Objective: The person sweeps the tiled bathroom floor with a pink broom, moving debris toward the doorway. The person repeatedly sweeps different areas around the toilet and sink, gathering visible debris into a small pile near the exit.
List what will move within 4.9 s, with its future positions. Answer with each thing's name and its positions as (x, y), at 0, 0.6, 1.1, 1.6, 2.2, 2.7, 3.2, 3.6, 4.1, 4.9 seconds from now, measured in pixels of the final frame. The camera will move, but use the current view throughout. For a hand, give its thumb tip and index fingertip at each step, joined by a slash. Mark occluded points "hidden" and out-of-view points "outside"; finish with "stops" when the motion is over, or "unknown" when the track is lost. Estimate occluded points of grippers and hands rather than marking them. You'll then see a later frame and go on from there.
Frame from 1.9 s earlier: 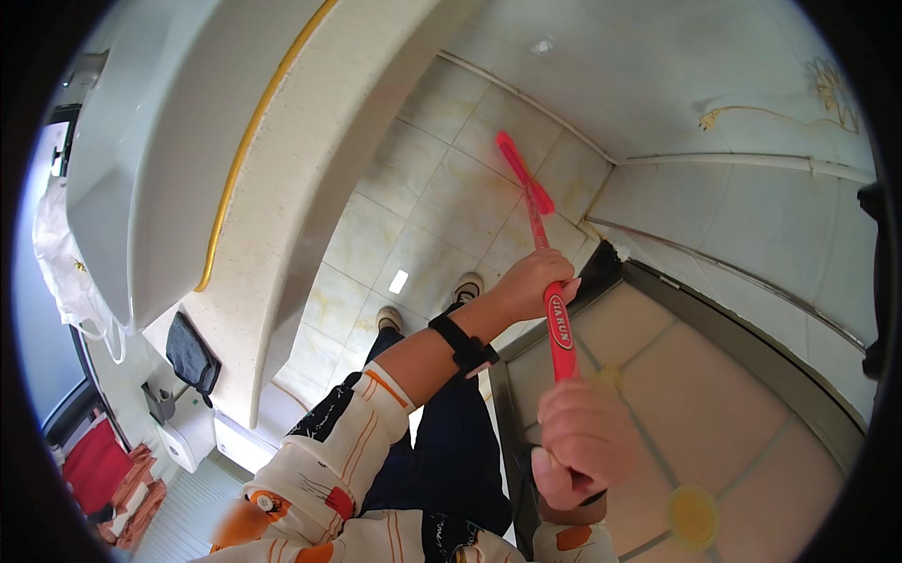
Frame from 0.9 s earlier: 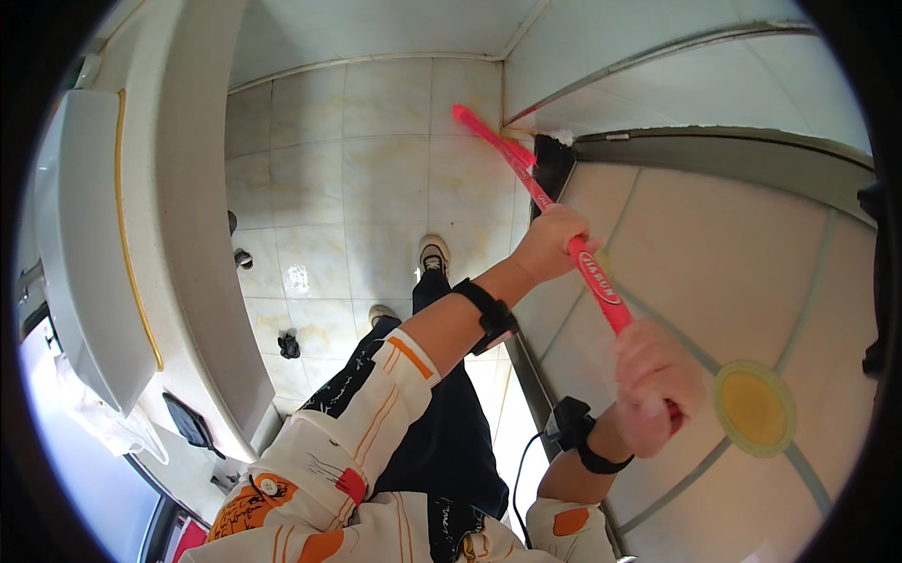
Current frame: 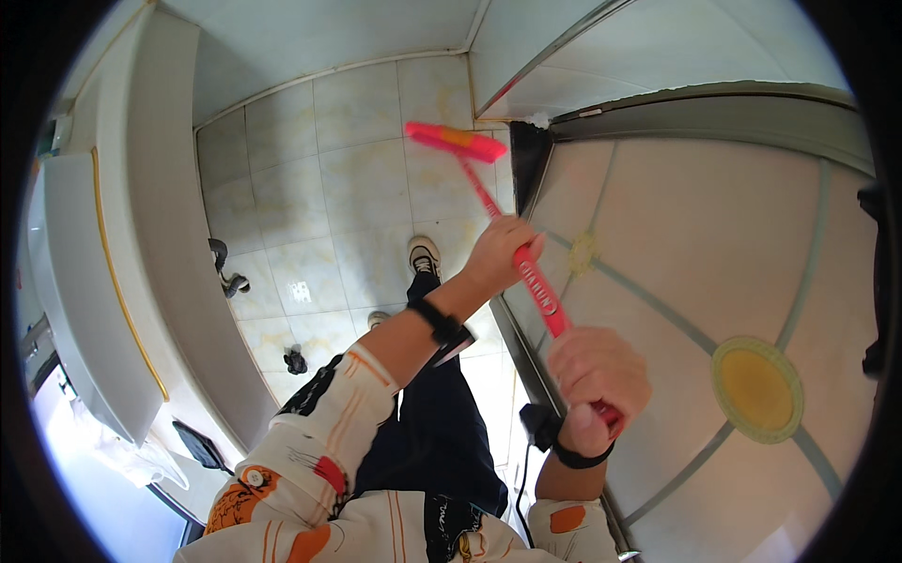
pink long-handled broom: (519, 253) (542, 233) (432, 138) (501, 198) (482, 150) (460, 132) (429, 283) (482, 277) (357, 423) (505, 471)
frosted glass door with metal frame: (719, 324) (719, 324) (719, 324) (719, 324) (719, 324) (719, 324) (719, 324) (719, 324) (719, 324) (776, 312)
left hand: (543, 238)/(528, 245) (561, 226)/(549, 232) (471, 129)/(454, 139) (535, 196)/(516, 207) (518, 151)/(502, 159) (503, 134)/(485, 145) (465, 267)/(450, 280) (521, 264)/(507, 270) (400, 380)/(387, 388) (511, 433)/(527, 422)
right hand: (573, 400)/(582, 399) (588, 382)/(597, 382) (512, 325)/(528, 313) (618, 304)/(612, 336) (559, 257)/(565, 281) (510, 297)/(523, 300) (543, 419)/(547, 431) (513, 429)/(519, 434) (425, 530)/(426, 528) (545, 529)/(574, 525)

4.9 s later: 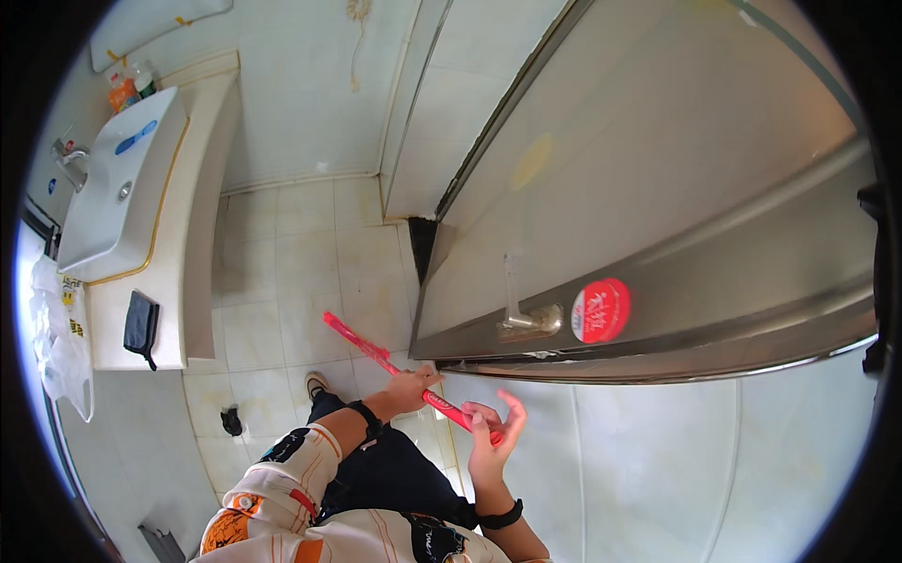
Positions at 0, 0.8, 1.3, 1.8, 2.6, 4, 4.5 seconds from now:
pink long-handled broom: (421, 393) (384, 365) (321, 335) (298, 281) (290, 208) (349, 169) (364, 142)
frosted glass door with metal frame: (599, 204) (572, 187) (521, 179) (405, 105) (383, 94) (414, 70) (400, 62)
left hand: (431, 395)/(442, 378) (398, 372)/(408, 350) (350, 351)/(360, 324) (325, 298)/(322, 255) (313, 224)/(317, 202) (356, 195)/(337, 157) (374, 166)/(355, 129)
right hand: (476, 411)/(505, 389) (401, 370)/(458, 341) (290, 327)/(362, 279) (297, 235)/(348, 193) (288, 157)/(301, 110) (372, 118)/(381, 90) (390, 91)/(399, 65)

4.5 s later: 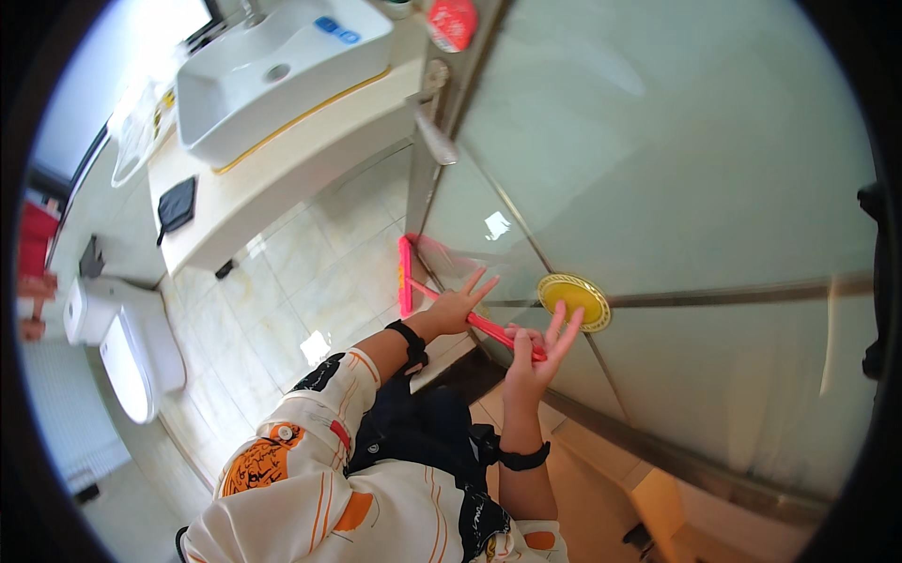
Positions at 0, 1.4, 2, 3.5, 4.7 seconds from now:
pink long-handled broom: (465, 315) (354, 458) (323, 479) (304, 452) (340, 423)
frosted glass door with metal frame: (620, 260) (531, 228) stops
left hand: (468, 321)/(497, 276) (364, 412)/(365, 418) (336, 426)/(345, 434) (326, 410)/(324, 419) (364, 382)/(368, 394)
right hand: (522, 331)/(578, 307) (335, 479)/(352, 478) (284, 516)/(299, 509) (299, 495)/(318, 497) (345, 467)/(344, 461)

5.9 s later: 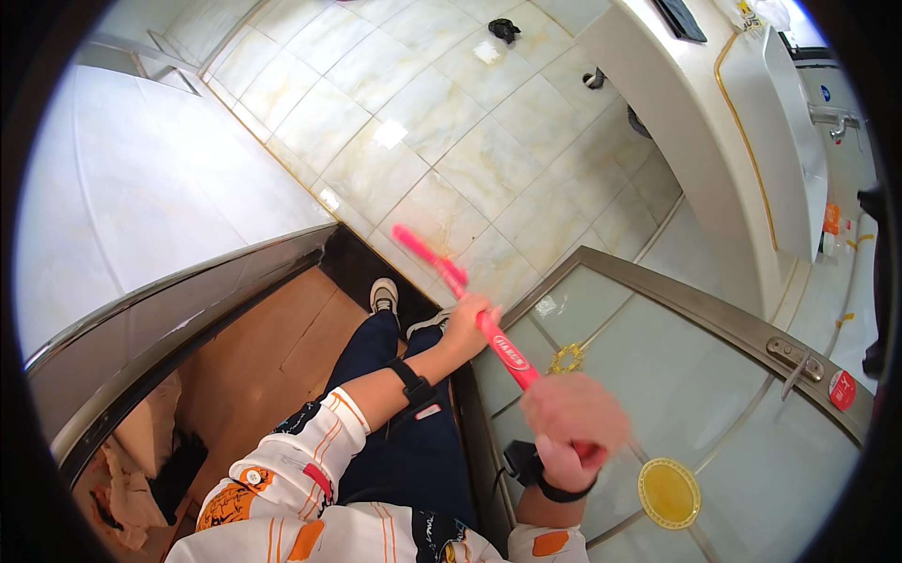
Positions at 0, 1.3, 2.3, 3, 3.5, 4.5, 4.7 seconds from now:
pink long-handled broom: (482, 320) (418, 183) (319, 141) (497, 62) (374, 72) (493, 56) (560, 59)
left hand: (505, 309)/(489, 316) (464, 194)/(445, 195) (360, 152)/(348, 160) (510, 105)/(499, 105) (382, 99)/(376, 99) (495, 89)/(492, 88) (569, 99)/(562, 96)
right hand: (537, 449)/(563, 446) (436, 353)/(449, 368) (365, 127)/(362, 148) (602, 60)/(607, 81) (425, 54)/(423, 52) (607, 51)/(595, 66) (689, 71)/(686, 94)

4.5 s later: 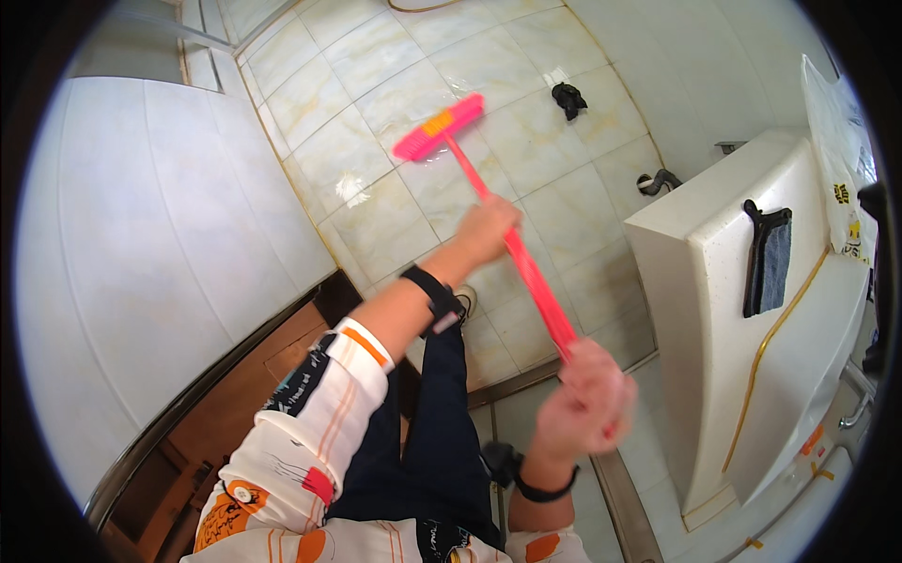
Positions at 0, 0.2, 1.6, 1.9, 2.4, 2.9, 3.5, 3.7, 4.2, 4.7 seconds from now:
pink long-handled broom: (506, 234) (578, 291) (325, 328) (358, 349) (249, 266) (346, 341) (296, 327) (347, 308) (420, 339) (487, 293)
left hand: (512, 233)/(509, 231) (583, 295)/(575, 292) (373, 299)/(363, 305) (438, 316)/(425, 322) (297, 238)/(288, 241) (407, 316)/(395, 325) (350, 300)/(339, 309) (400, 287)/(387, 291) (470, 321)/(458, 322) (503, 286)/(496, 281)
right hand: (610, 377)/(584, 384) (653, 487)/(629, 498) (346, 455)/(347, 460) (316, 540)/(343, 550) (256, 368)/(266, 378) (345, 485)/(371, 497) (332, 465)/(339, 472) (359, 446)/(379, 461) outside (594, 436)/(579, 448)

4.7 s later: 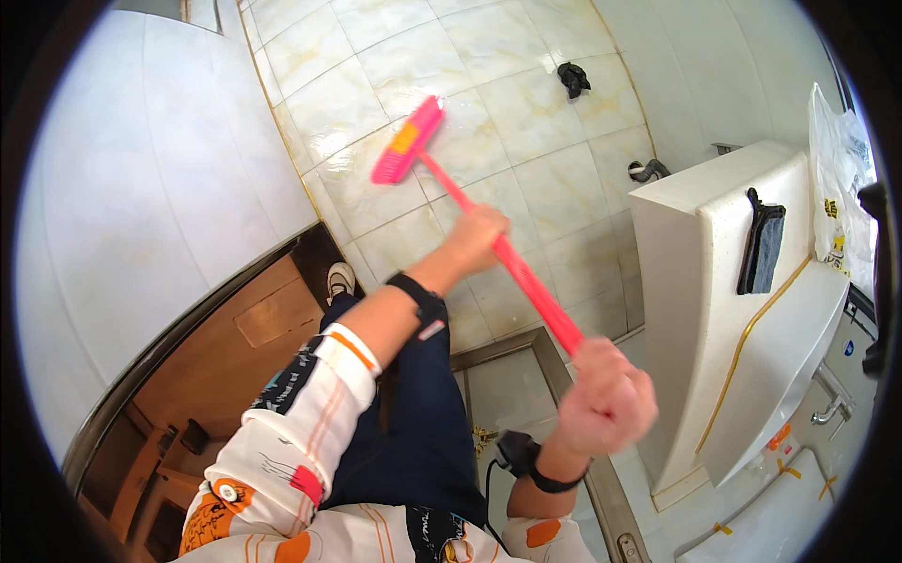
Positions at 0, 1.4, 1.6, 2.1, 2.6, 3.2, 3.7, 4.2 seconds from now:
pink long-handled broom: (496, 243) (544, 350) (404, 363) (380, 446) (469, 423) (432, 461) (459, 475) (449, 457)
left hand: (501, 244)/(495, 238) (561, 342)/(546, 336) (452, 347)/(432, 339) (408, 432)/(401, 423) (489, 398)/(480, 393) (446, 436)/(437, 433) (471, 446)/(463, 442) (457, 432)/(449, 428)
right hand: (614, 386)/(597, 399) outside outside outside (392, 533)/(409, 543) outside outside (419, 562)/outside

